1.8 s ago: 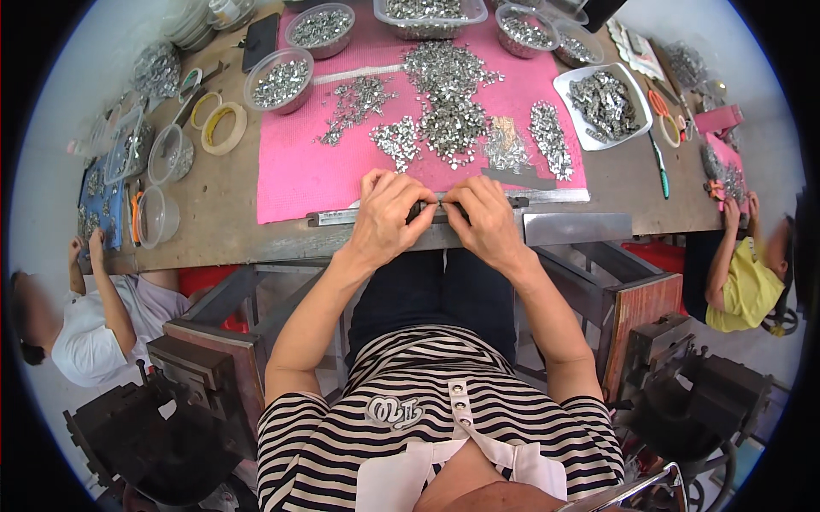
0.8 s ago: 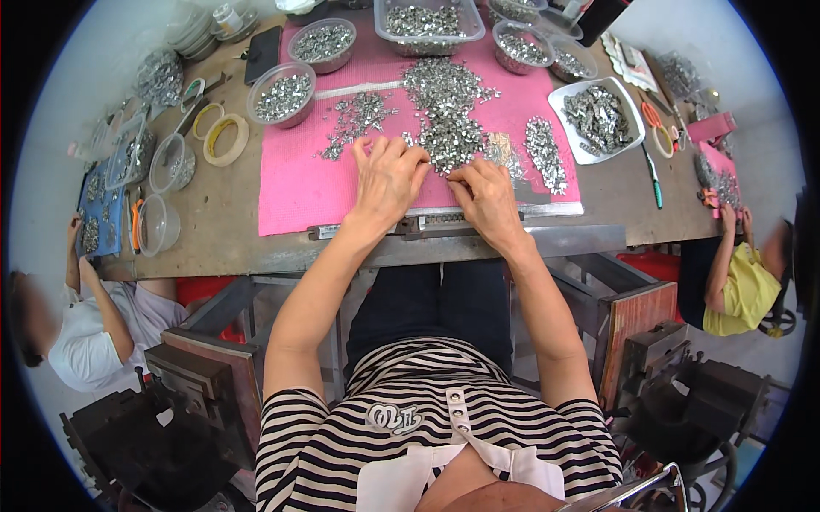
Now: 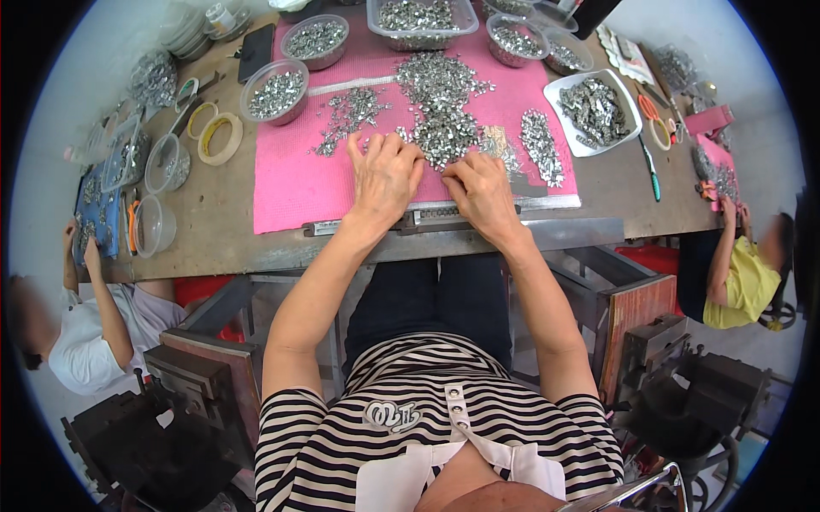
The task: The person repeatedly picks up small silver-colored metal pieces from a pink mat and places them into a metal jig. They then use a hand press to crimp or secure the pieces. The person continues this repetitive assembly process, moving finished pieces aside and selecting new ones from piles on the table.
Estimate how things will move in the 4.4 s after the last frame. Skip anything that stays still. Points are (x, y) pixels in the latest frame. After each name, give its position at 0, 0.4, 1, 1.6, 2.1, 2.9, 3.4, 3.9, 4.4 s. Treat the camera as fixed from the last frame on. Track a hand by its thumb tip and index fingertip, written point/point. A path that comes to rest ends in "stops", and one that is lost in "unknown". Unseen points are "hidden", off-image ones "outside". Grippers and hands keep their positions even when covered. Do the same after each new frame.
left hand: (419, 161)/(418, 156) (432, 200)/(430, 193) (435, 177)/(436, 168) (435, 176)/(434, 172) (435, 174)/(434, 168) (433, 178)/(432, 172) (450, 209)/(448, 202) (450, 182)/(448, 175) (452, 177)/(449, 173)
right hand: (448, 179)/(450, 176) (454, 212)/(453, 204) (454, 174)/(453, 166) (452, 214)/(456, 207) (454, 193)/(454, 185) (453, 181)/(457, 179) (469, 207)/(471, 202) (471, 196)/(474, 191) (472, 208)/(473, 205)

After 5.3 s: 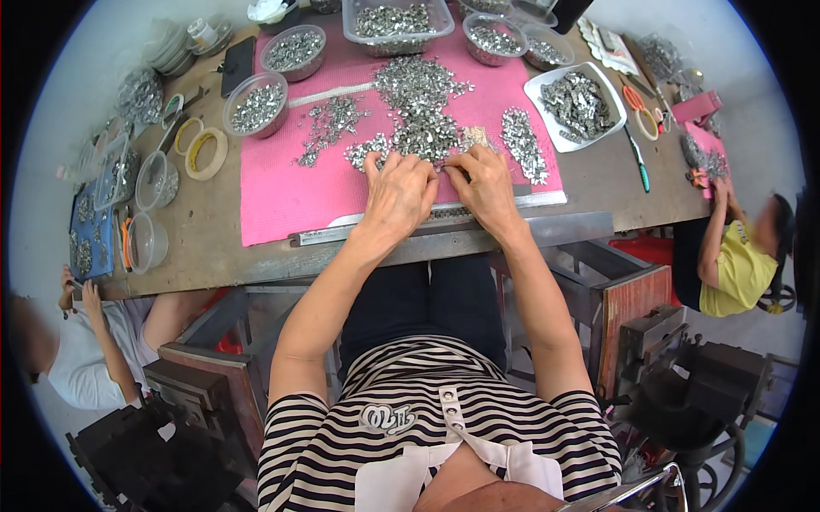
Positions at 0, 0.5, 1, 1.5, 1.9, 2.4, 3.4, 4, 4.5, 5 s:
left hand: (432, 181)/(430, 177) (439, 190)/(436, 184) (448, 212)/(449, 206) (422, 214)/(420, 209) (419, 219)/(421, 210) (417, 217)/(417, 211) (419, 218)/(420, 212) (412, 195)/(407, 190) (414, 216)/(411, 213) (332, 234)/(322, 215)
right hand: (450, 169)/(452, 164) (457, 183)/(459, 176) (470, 215)/(470, 206) (442, 169)/(445, 165) (472, 204)/(474, 199) (466, 210)/(469, 203) (459, 209)/(463, 202) (442, 212)/(456, 200) (483, 202)/(487, 198) (465, 206)/(477, 197)

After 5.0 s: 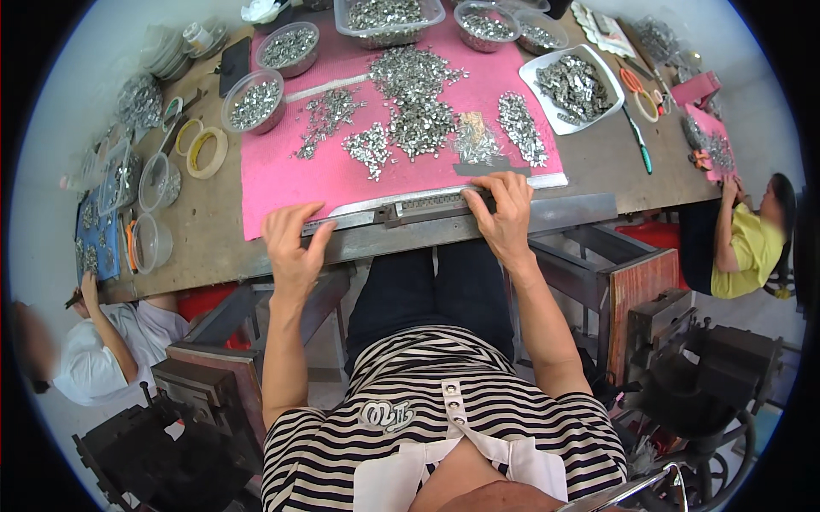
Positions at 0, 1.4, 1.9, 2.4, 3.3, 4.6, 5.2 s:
slotted metal jig: (438, 205) (458, 204) (436, 221) (435, 205) (428, 210) stops
left hand: (332, 225)/(322, 207) (443, 212)/(447, 187) (446, 228)/(449, 208) (432, 208)/(427, 191) (397, 168)/(396, 161) (398, 175)/(398, 170) (397, 215)/(395, 208)
right hand: (465, 192)/(477, 182) (503, 198)/(502, 184) (488, 243)/(491, 223) (504, 177)/(505, 155) (475, 142)/(478, 142) (484, 207)/(481, 197) (495, 197)/(491, 190)

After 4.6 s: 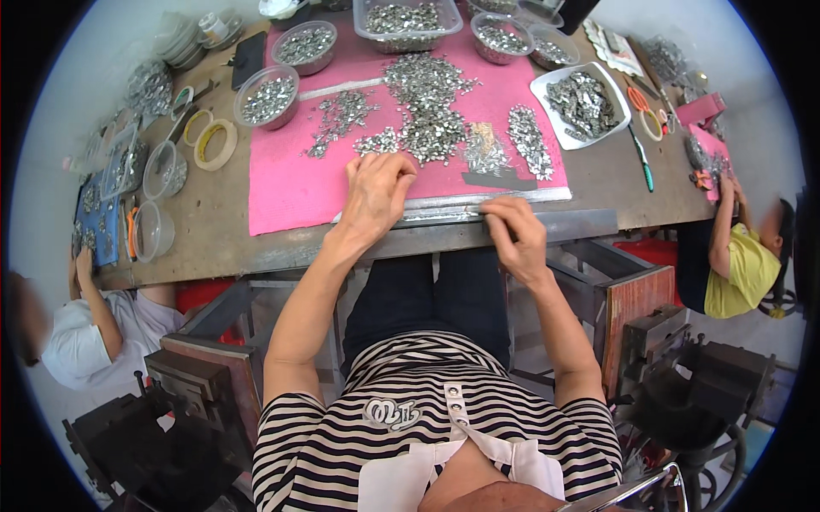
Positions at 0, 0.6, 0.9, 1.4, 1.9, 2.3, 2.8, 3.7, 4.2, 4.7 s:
left hand: (407, 180)/(408, 175) (404, 219)/(403, 213) (404, 225)/(405, 218) (427, 144)/(431, 131) (439, 90)/(438, 87) (435, 79)/(434, 77) (448, 181)/(448, 177) (429, 179)/(429, 178) (428, 181)/(429, 179) (441, 190)/(440, 185)
right hand: (490, 217)/(488, 206) (501, 207)/(497, 200) (498, 209)/(495, 203) (467, 103)/(468, 101) (459, 99)/(466, 98) (461, 94)/(467, 94) (471, 198)/(474, 196) (473, 217)/(475, 212) (471, 217)/(473, 212) (451, 175)/(450, 171)

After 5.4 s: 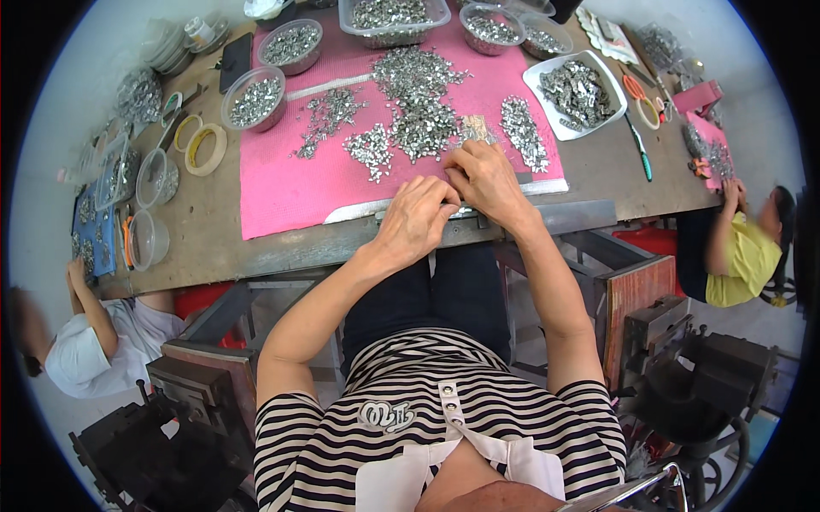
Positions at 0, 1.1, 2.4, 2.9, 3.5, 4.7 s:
left hand: (451, 207)/(451, 201) (434, 224)/(437, 187) (457, 162)/(461, 157) (442, 183)/(441, 176) (443, 207)/(441, 202) (447, 208)/(443, 201)
right hand: (449, 170)/(450, 165) (456, 211)/(460, 205) (494, 197)/(492, 188) (510, 163)/(515, 158) (509, 157)/(514, 155) (465, 207)/(469, 203)

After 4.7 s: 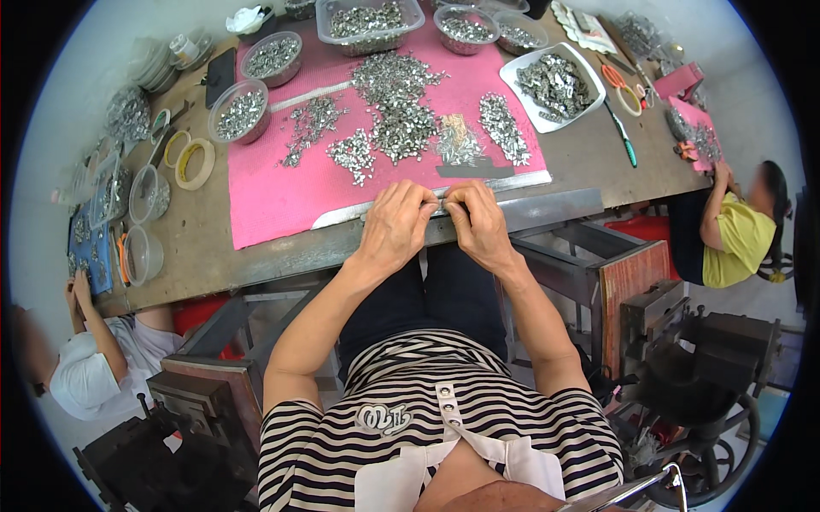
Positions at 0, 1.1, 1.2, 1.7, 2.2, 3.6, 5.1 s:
slotted metal jig: (433, 209) (430, 209) (433, 209) (428, 210) (419, 212) (412, 215) (412, 215)
left hand: (431, 207)/(428, 200) (429, 218)/(430, 204) (430, 218)/(431, 203) (431, 218)/(430, 202) (432, 218)/(430, 200) (327, 135)/(322, 124) (378, 173)/(379, 164)
right hand: (450, 205)/(453, 201) (476, 192)/(474, 182) (501, 166)/(498, 158) (497, 161)/(494, 157) (450, 205)/(450, 201) (354, 114)/(354, 110) (422, 169)/(427, 166)

